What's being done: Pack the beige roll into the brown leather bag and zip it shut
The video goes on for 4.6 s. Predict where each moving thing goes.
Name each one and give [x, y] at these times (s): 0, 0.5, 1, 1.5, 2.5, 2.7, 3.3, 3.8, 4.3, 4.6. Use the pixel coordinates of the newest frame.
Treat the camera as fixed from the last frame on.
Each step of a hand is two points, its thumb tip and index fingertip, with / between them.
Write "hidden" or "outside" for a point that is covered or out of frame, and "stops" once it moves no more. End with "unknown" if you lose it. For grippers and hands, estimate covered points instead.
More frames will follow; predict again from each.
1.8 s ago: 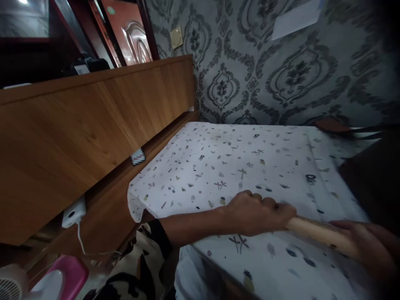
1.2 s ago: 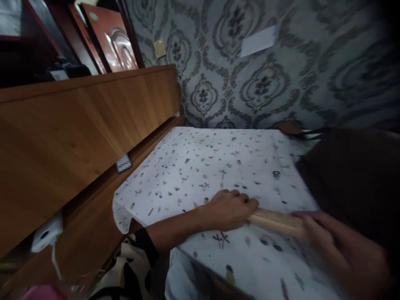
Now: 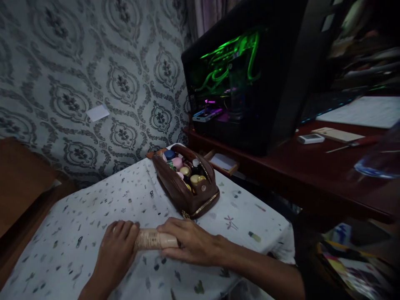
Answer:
beige roll: [149, 239] [173, 214] [184, 167] [184, 165] [185, 170] [186, 172] [189, 175] [185, 171] [186, 169] [186, 167]
left hand: [128, 237]/[138, 228] [139, 200]/[157, 185] [160, 159]/[175, 145] [165, 157]/[176, 150] [178, 159]/[181, 158] [178, 160]/[180, 158] [181, 162]/[181, 159] [177, 160]/[177, 157] [183, 171]/[183, 157] [182, 165]/[181, 157]
right hand: [162, 256]/[155, 234] [183, 229]/[176, 211] [191, 181]/[185, 163] [189, 171]/[190, 164] [195, 173]/[189, 173] [197, 175]/[192, 176] [199, 188]/[198, 182] [196, 185]/[191, 176] [192, 184]/[190, 178] [192, 183]/[188, 177]

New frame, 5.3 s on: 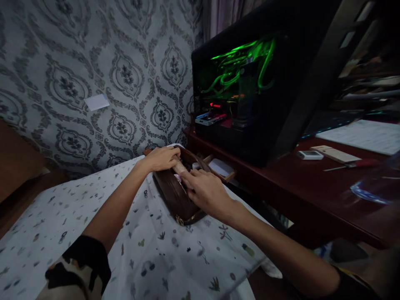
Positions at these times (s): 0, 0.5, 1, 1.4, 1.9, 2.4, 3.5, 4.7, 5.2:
beige roll: [181, 170] [180, 172] [186, 177] [185, 177] [184, 174] [187, 172] [184, 175] [178, 169] [176, 167]
left hand: [175, 160]/[179, 159] [177, 159]/[178, 159] [176, 166]/[182, 163] [176, 174]/[181, 166] [175, 163]/[176, 160] unknown
right hand: [188, 184]/[182, 175] [189, 178]/[184, 175] [207, 185]/[197, 184] [206, 186]/[196, 186] [197, 165]/[192, 161] [193, 166]/[191, 165] [183, 175]/[182, 160] [172, 180]/[180, 171] [174, 181]/[180, 172]

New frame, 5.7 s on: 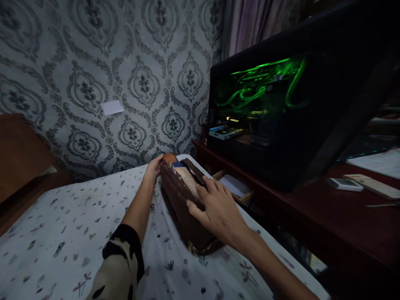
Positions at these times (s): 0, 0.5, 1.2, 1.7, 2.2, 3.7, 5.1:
brown leather bag: [191, 207] [191, 207] [196, 208] stops
left hand: [164, 152]/[167, 153] [174, 154]/[176, 144] [190, 189]/[204, 176] [196, 200]/[204, 180] [196, 203]/[200, 185] unknown
right hand: [189, 200]/[195, 190] [188, 199]/[195, 189] [191, 206]/[197, 179] [222, 189]/[203, 182] [194, 199]/[197, 175] [183, 189]/[179, 173] [188, 187]/[181, 168]

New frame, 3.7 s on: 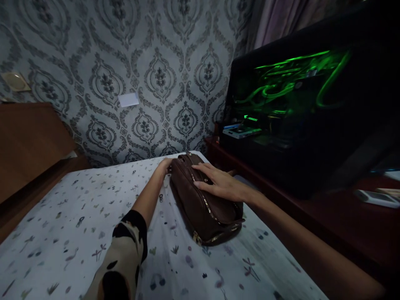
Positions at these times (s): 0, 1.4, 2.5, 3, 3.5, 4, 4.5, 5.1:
right hand: [193, 183]/[190, 167] [199, 181]/[192, 162] [188, 181]/[192, 163] [194, 183]/[194, 163] [196, 180]/[188, 163] [192, 177]/[186, 163] [186, 178]/[186, 164] [196, 179]/[195, 167]

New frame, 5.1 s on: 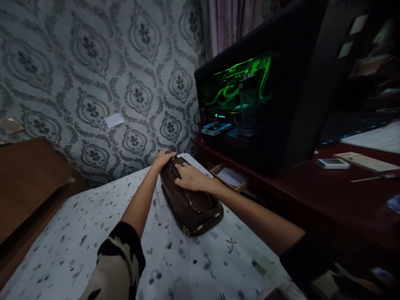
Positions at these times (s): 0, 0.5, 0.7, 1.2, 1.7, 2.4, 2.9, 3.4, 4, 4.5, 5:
left hand: [174, 154]/[174, 155] [175, 156]/[173, 155] [173, 159]/[173, 156] [176, 155]/[175, 158] [173, 150]/[175, 155] [167, 168]/[172, 161] [170, 168]/[172, 160] unknown

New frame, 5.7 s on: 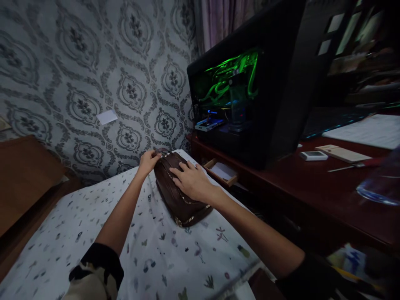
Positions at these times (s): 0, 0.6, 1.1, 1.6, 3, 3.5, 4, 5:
left hand: [160, 154]/[158, 159] [160, 156]/[158, 159] [162, 158]/[162, 159] [173, 151]/[170, 152] [175, 154]/[174, 154] [175, 154]/[174, 155] unknown

